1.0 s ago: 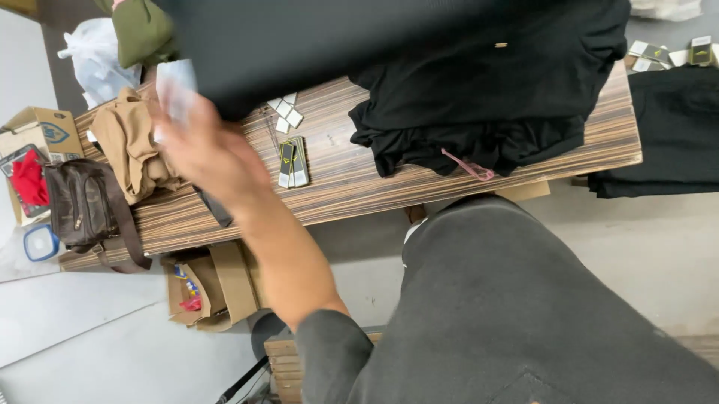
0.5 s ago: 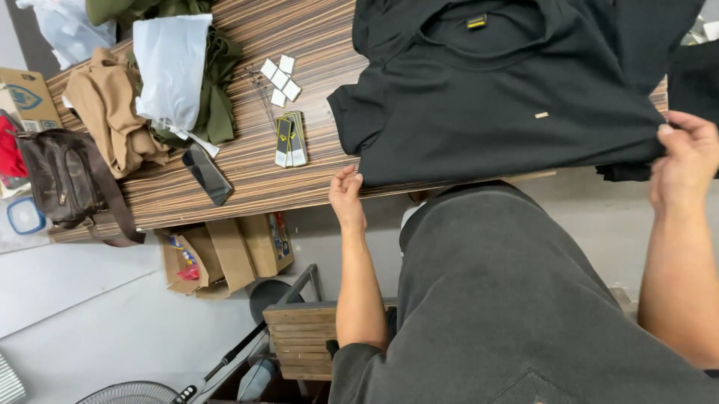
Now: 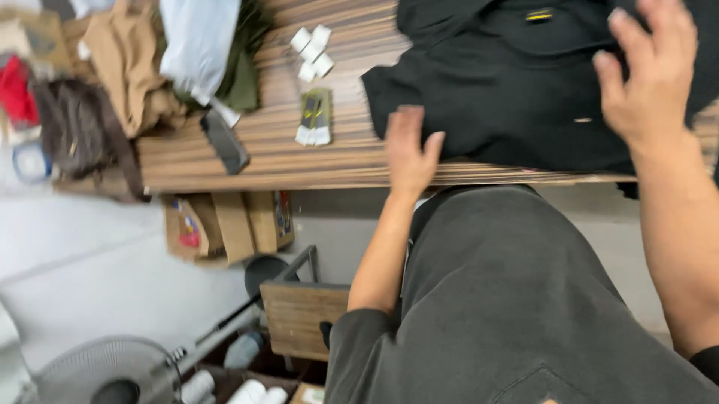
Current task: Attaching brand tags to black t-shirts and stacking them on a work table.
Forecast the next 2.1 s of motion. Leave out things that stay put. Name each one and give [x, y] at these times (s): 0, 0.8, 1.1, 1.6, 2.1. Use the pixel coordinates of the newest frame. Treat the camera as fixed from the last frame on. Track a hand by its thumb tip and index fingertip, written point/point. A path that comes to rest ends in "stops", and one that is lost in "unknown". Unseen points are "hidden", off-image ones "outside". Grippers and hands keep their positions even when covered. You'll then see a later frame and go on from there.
black and yellow brand tag: [310, 114] [307, 114] [291, 105] [300, 34] [307, 38]
left hand: [434, 136]/[417, 111] [312, 121]/[304, 123] [296, 109]/[295, 113] [324, 45]/[297, 50] [318, 58]/[295, 51]
right hand: [608, 51]/[619, 21] [505, 124]/[498, 119] [498, 127]/[492, 121] [513, 148]/[509, 141] [542, 161]/[537, 156]

